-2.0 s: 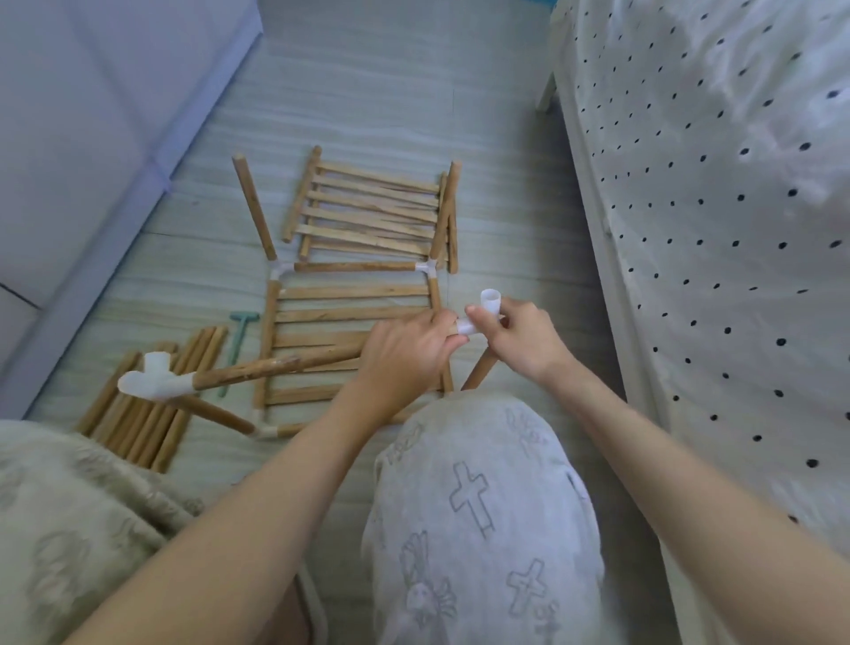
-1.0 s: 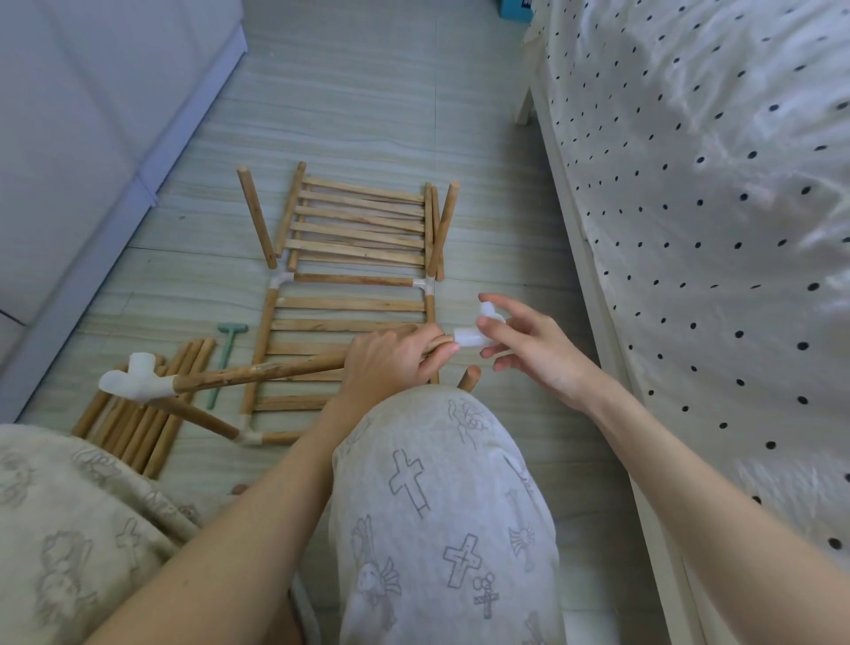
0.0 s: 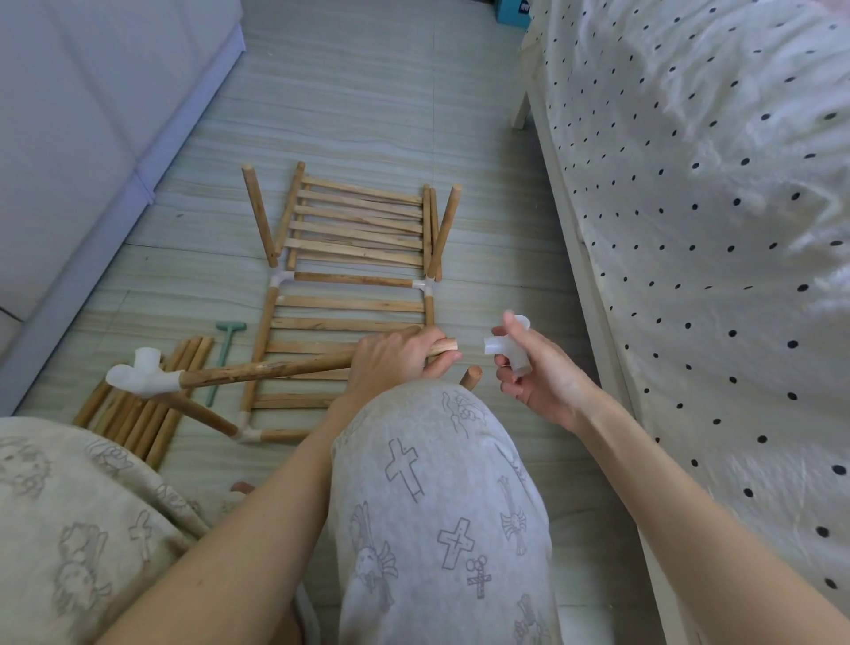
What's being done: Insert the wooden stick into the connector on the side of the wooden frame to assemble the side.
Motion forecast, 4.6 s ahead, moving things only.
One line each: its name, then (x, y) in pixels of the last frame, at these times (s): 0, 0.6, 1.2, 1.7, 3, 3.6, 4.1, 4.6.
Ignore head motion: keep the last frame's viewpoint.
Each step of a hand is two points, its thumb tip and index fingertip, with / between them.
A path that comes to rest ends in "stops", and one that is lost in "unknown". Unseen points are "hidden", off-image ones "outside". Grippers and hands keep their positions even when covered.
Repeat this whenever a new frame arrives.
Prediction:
white plastic connector: (509, 344) (496, 361) (482, 354) (485, 352) (469, 371) (454, 374) (458, 375) (467, 374)
right hand: (498, 314)/(488, 335) (487, 353)/(489, 371) (474, 345)/(469, 350) (471, 331)/(462, 328) (470, 348)/(461, 362) (468, 334)/(444, 349) (453, 333)/(438, 346) (477, 301)/(436, 321)

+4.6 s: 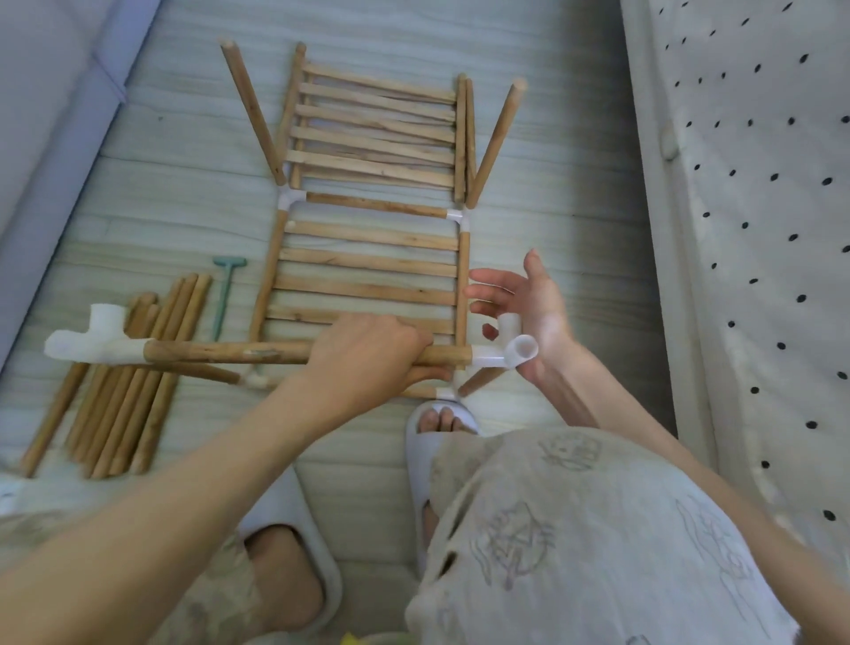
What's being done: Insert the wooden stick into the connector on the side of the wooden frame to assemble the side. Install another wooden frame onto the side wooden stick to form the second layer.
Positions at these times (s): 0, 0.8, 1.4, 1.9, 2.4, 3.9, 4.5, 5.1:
white plastic connector: (507, 348) (521, 324) (511, 327) (523, 327) (571, 310) (513, 78) stops
wooden stick with white connector: (292, 352) (310, 345) (278, 359) (216, 447) (434, 563) (529, 54) (575, 138) (575, 138)
slatted wooden frame with upright posts: (364, 293) (364, 293) (378, 272) (381, 279) (384, 295) (376, 309) (398, 311) (398, 311)
left hand: (456, 368)/(417, 352) (497, 335)/(451, 322) (479, 344)/(441, 316) (425, 349)/(424, 323) (380, 365)/(411, 337) (299, 218)/(302, 205) (326, 253)/(330, 214) (332, 257)/(325, 237)
right hand: (528, 251)/(471, 278) (524, 260)/(500, 286) (514, 252)/(494, 291) (535, 362)/(523, 350) (561, 332)/(548, 334) (509, 197)/(531, 145) (395, 179)/(402, 167) (391, 166)/(388, 154)

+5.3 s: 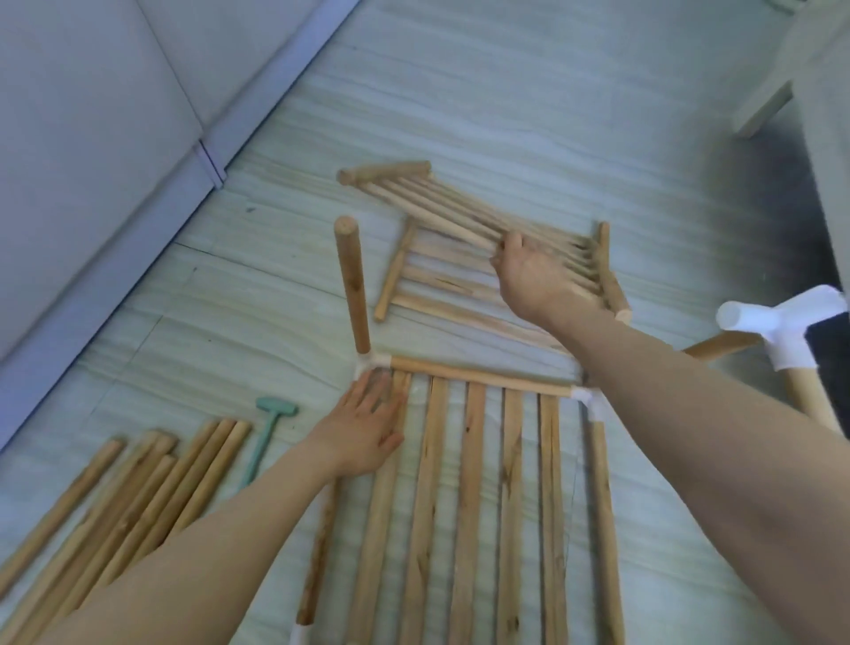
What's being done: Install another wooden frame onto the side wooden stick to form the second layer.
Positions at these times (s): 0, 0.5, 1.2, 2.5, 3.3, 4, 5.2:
white plastic connector: (786, 323) (786, 323) (786, 323) (786, 323) (771, 323) (771, 290) (747, 302)
wooden stick with white connector: (811, 399) (811, 399) (811, 399) (811, 399) (752, 524) (749, 539) (737, 539)
slatted wooden panel: (485, 233) (598, 7) hidden outside (477, 535) (496, 557) (484, 559)
left hand: (410, 426)/(401, 385) (363, 320)/(392, 271) unknown
right hand: (497, 253)/(508, 248) (704, 24)/(654, 56) unknown

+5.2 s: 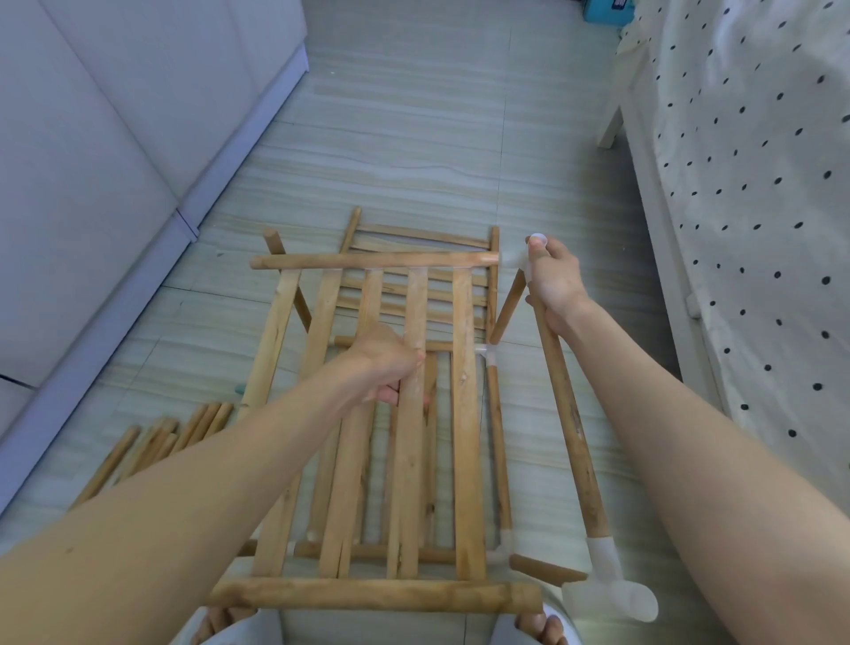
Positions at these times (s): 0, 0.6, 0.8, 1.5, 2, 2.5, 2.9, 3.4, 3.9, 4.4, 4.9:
white plastic connector: (525, 254) (528, 257) (523, 256) (585, 307) (599, 325) (600, 332) (588, 302) (594, 285) (576, 277) (587, 300) (590, 305)
wooden stick with white connector: (568, 415) (570, 419) (564, 414) (574, 448) (567, 461) (571, 464) (595, 416) (628, 404) (612, 393) (609, 415) (605, 417)
slatted wooden frame with upright posts: (428, 459) (428, 459) (428, 459) (435, 466) (425, 475) (389, 549) (422, 453) (396, 469) (396, 479) (432, 513) (406, 531)
slatted wooden panel: (365, 419) (378, 408) (375, 407) (395, 385) (390, 388) (381, 428) (406, 436) (428, 403) (423, 415) (417, 436) (398, 416)
left hand: (424, 353)/(418, 359) (440, 346)/(433, 352) (436, 348)/(429, 355) (444, 357)/(429, 334) (446, 364)/(450, 349) (473, 547)/(451, 514) (517, 599)/(498, 589) (561, 556)/(551, 531) (601, 577)/(564, 528) (600, 589)/(570, 533) (558, 567)/(531, 535)
right hand: (536, 238)/(524, 238) (540, 242)/(526, 242) (539, 239)/(528, 240) (516, 493)/(518, 497) (499, 482)/(472, 486) (513, 473)/(484, 483) (578, 442)/(561, 463) (687, 498)/(650, 496) (680, 485)/(662, 448) (657, 522)/(634, 481) (600, 576)/(610, 544)

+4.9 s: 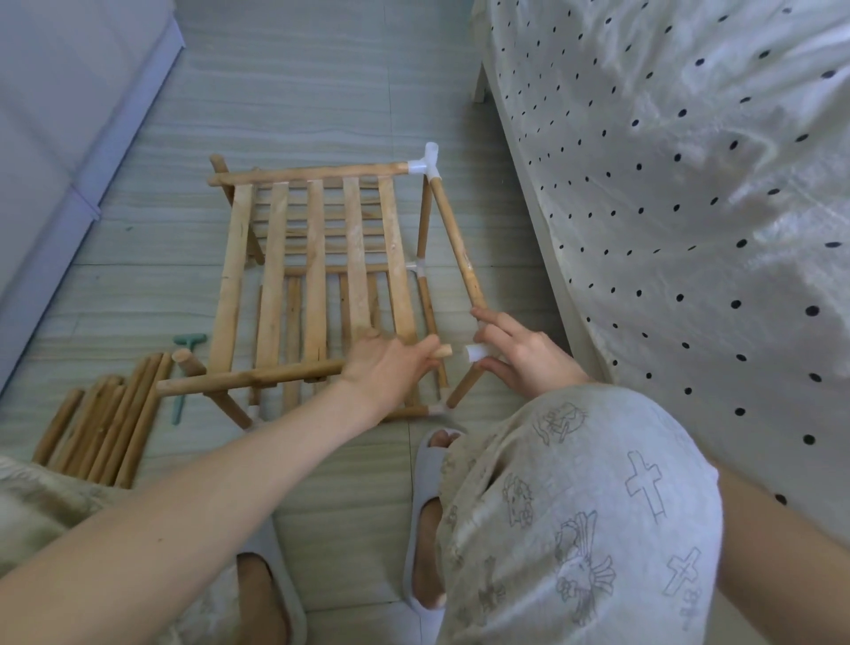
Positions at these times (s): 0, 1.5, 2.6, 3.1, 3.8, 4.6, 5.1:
white plastic connector: (426, 162) (436, 163) (439, 162) (439, 162) (461, 167) (445, 160) (445, 160)
wooden stick with white connector: (458, 249) (457, 243) (463, 244) (463, 244) (472, 251) (456, 223) (456, 223)
slatted wooden frame with upright posts: (332, 335) (350, 323) stops
slatted wooden panel: (316, 273) (354, 371) (337, 328) (335, 320) (339, 299) (356, 287) (344, 319)
left hand: (443, 351)/(427, 344) (400, 371)/(402, 364) (406, 354)/(391, 357) (429, 355)/(408, 352) (440, 351)/(419, 341) (471, 338)/(454, 308) (370, 241)/(368, 256)
right hand: (476, 361)/(481, 342) (459, 357)/(473, 304) (470, 351)/(468, 348) (470, 359)/(469, 354) (461, 366)/(461, 366) (443, 275)/(452, 279) (434, 331)/(417, 326)

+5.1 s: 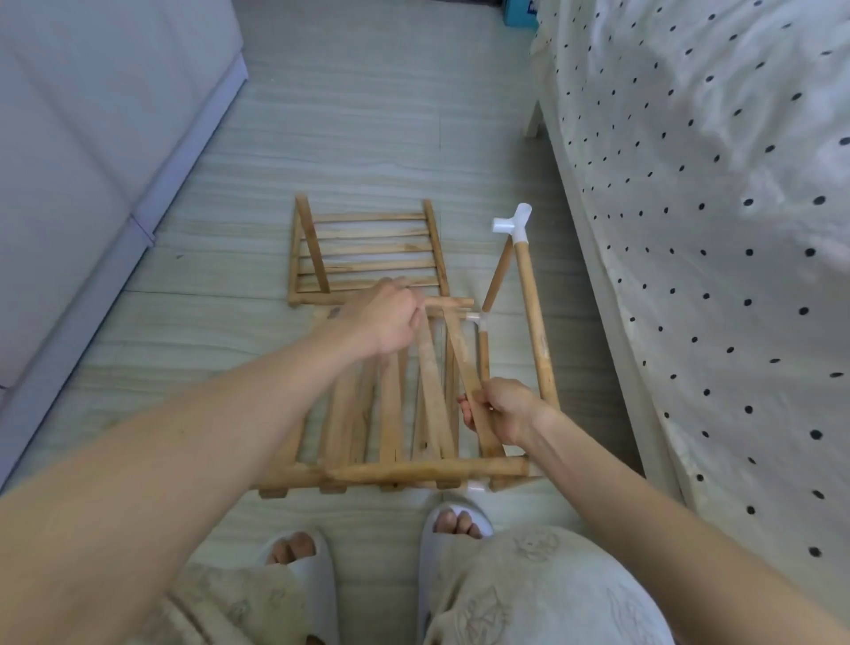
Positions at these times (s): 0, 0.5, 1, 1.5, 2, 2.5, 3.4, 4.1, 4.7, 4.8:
white plastic connector: (515, 223) (515, 223) (515, 223) (475, 230) (473, 233) (474, 235) (467, 239) stops
wooden stick with white connector: (537, 332) (537, 332) (537, 332) (503, 317) (495, 307) stops
slatted wooden panel: (385, 386) (386, 391) (389, 407) (375, 373) (370, 365) (367, 362) (361, 356) stops
left hand: (419, 305)/(416, 320) (437, 261)/(430, 245) (433, 275)/(427, 276) (445, 242)/(431, 238) (437, 244)/(446, 220) (440, 245)/(460, 215) (457, 234)/(455, 223) (457, 233)/(455, 232) (446, 256)/(445, 241) (445, 257)/(445, 242)
right hand: (481, 404)/(463, 398) (474, 399)/(454, 382) (495, 258)/(490, 250) (477, 201)/(471, 223) (477, 207)/(471, 228) (480, 209)/(474, 229) (476, 210)/(465, 232) stops

